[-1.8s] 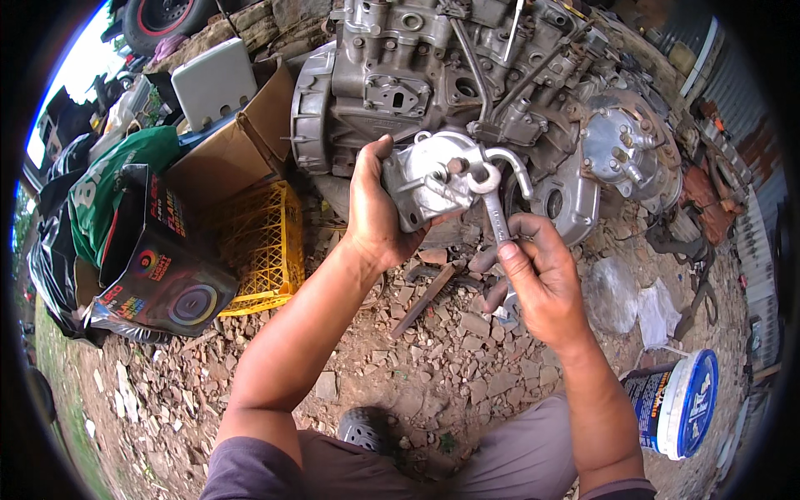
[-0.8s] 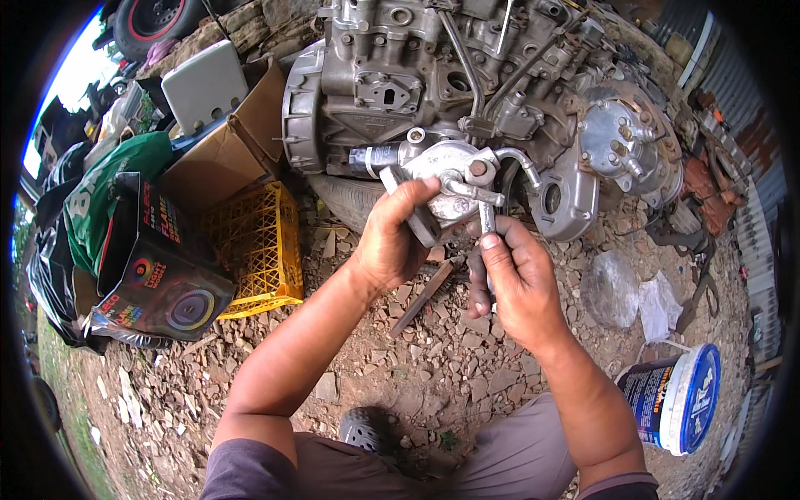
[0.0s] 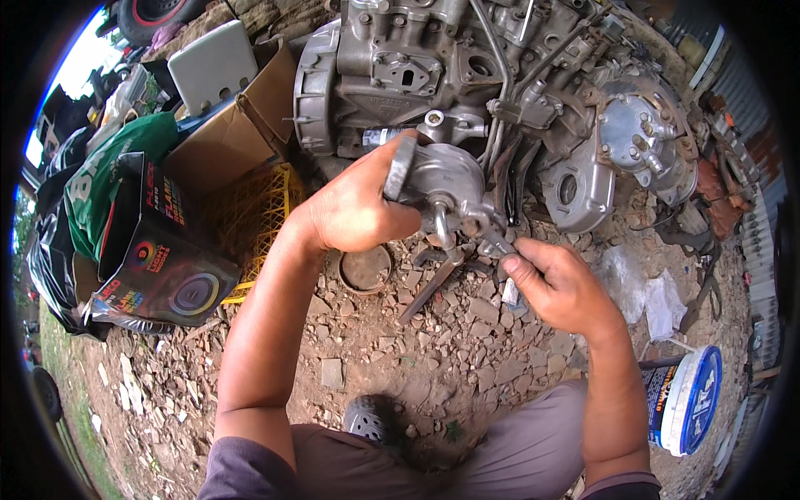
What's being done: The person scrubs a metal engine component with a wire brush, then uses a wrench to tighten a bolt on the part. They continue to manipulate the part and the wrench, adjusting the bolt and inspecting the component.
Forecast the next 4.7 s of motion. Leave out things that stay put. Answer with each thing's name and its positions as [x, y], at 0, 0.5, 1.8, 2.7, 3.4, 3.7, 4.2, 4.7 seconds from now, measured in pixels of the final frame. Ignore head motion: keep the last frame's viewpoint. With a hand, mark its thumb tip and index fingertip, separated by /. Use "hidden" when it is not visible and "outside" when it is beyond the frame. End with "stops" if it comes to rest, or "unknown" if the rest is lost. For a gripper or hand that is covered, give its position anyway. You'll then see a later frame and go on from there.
silver metal filter housing with pipes: [440, 182] [472, 235] [439, 155] [465, 164] [433, 182] [467, 246] [456, 254] [490, 182]
steel open-ended wrench: [504, 247] [508, 272] [502, 231] [503, 229] [504, 247] [503, 278] [533, 272] [562, 228]
rusty hex bolt: [471, 226] hidden [448, 119] [487, 147] [464, 214] [475, 214] [495, 215] [518, 216]
left hand: [412, 222]/[432, 144] [437, 257]/[467, 210] [410, 159]/[447, 137] [448, 194]/[480, 171] [407, 208]/[429, 135] [433, 267]/[453, 227] [430, 273]/[449, 230] [448, 216]/[473, 144]
right hand: [503, 261]/[517, 271] [517, 283]/[522, 278] [507, 235]/[488, 224] [501, 235]/[488, 220] [508, 259]/[496, 243] [525, 282]/[516, 271] [548, 279]/[542, 265] [558, 224]/[553, 210]

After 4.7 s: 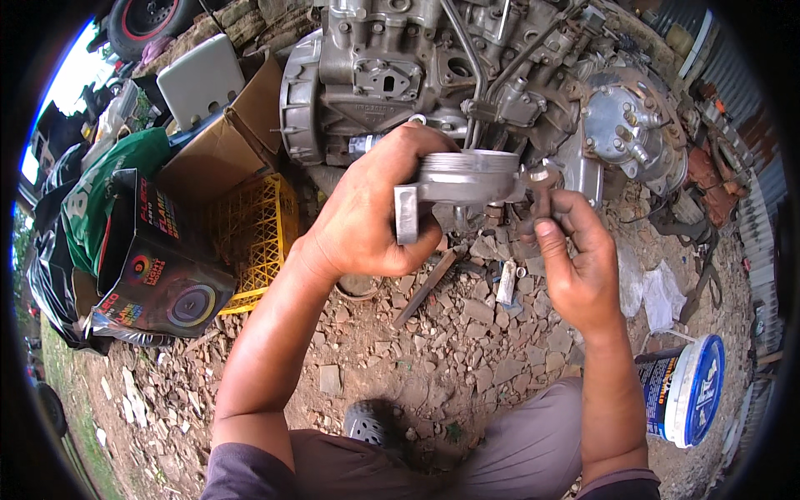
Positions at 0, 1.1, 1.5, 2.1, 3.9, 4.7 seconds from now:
silver metal filter housing with pipes: [465, 182] [459, 177] [445, 182] [471, 307] [460, 186] [404, 175]
steel open-ended wrench: [545, 225] [493, 239] [503, 234] hidden [490, 249] [490, 247]
rusty hex bolt: [495, 215] [491, 163] [474, 173] hidden [492, 171] [439, 204]
left hand: [426, 218]/[445, 146] [450, 211]/[475, 187] [425, 203]/[453, 175] [432, 328]/[445, 295] [441, 217]/[465, 186] [376, 215]/[393, 134]
right hand: [541, 221]/[535, 207] [491, 235]/[480, 224] [500, 245]/[482, 228] [498, 336]/[500, 337] [490, 237]/[469, 233] [498, 257]/[489, 255]

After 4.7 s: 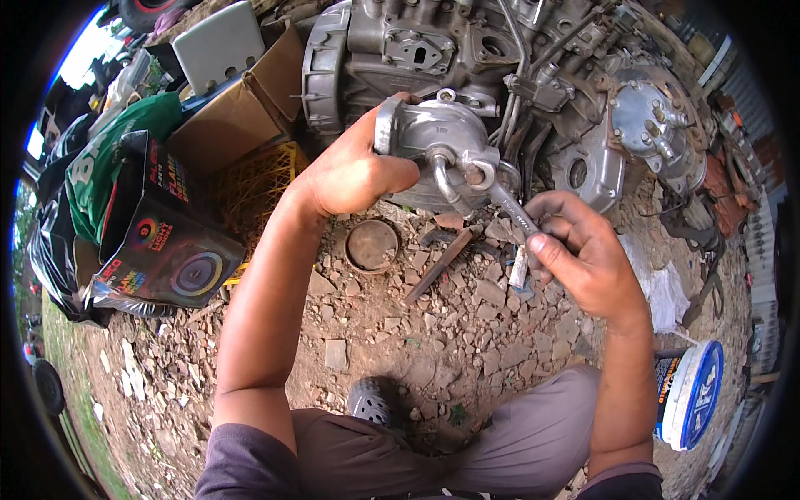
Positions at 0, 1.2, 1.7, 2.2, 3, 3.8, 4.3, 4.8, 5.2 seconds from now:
silver metal filter housing with pipes: [440, 142] [499, 189] [503, 201] [499, 257] [473, 144] [484, 158] [456, 168] [468, 210] [523, 148]
steel open-ended wrench: [524, 222] [553, 238] [559, 256] [518, 281] [528, 217] [526, 219] [524, 237] [540, 263] [594, 210]
rusty hex bolt: [474, 175] [520, 241] [513, 248] [509, 201] [499, 134] [507, 140] [483, 204] [524, 190] [562, 179]
left hand: [411, 180]/[429, 102] [438, 214]/[485, 152] [465, 235]/[495, 190] [459, 261]/[487, 231] [450, 172]/[481, 151] [460, 187]/[491, 164] [433, 204]/[467, 156] [439, 231]/[459, 185] [509, 204]/[492, 111]
right hand: [532, 233]/[522, 231] [543, 240]/[538, 247] [538, 264]/[546, 272] [531, 285]/[545, 285] [529, 229]/[510, 211] [523, 222]/[505, 210] [526, 249]/[511, 231] [540, 269]/[537, 262] [583, 181]/[561, 190]

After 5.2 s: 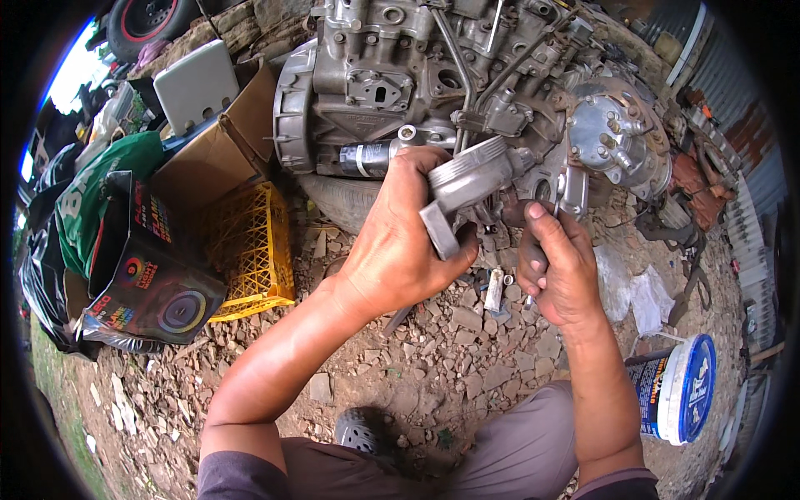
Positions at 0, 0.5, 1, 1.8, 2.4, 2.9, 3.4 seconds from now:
silver metal filter housing with pipes: [470, 181] [485, 200] [481, 196] [474, 198] [473, 197] [463, 189] [375, 204]
steel open-ended wrench: [548, 231] [544, 232] [537, 232] [536, 235] [531, 235] [531, 232] [563, 231]
rusty hex bolt: [510, 206] [519, 224] [511, 216] [505, 219] [504, 219] [500, 220] [547, 205]
left hand: [462, 235]/[436, 151] [468, 245]/[458, 175] [464, 244]/[455, 173] [461, 243]/[451, 181] [458, 243]/[449, 178] [451, 234]/[436, 163] [346, 220]/[364, 203]
right hand: [533, 205]/[515, 216] [509, 216]/[506, 216] [505, 219]/[499, 221] [504, 217]/[500, 206] [499, 221]/[497, 205] [499, 221]/[498, 214] [543, 217]/[532, 197]

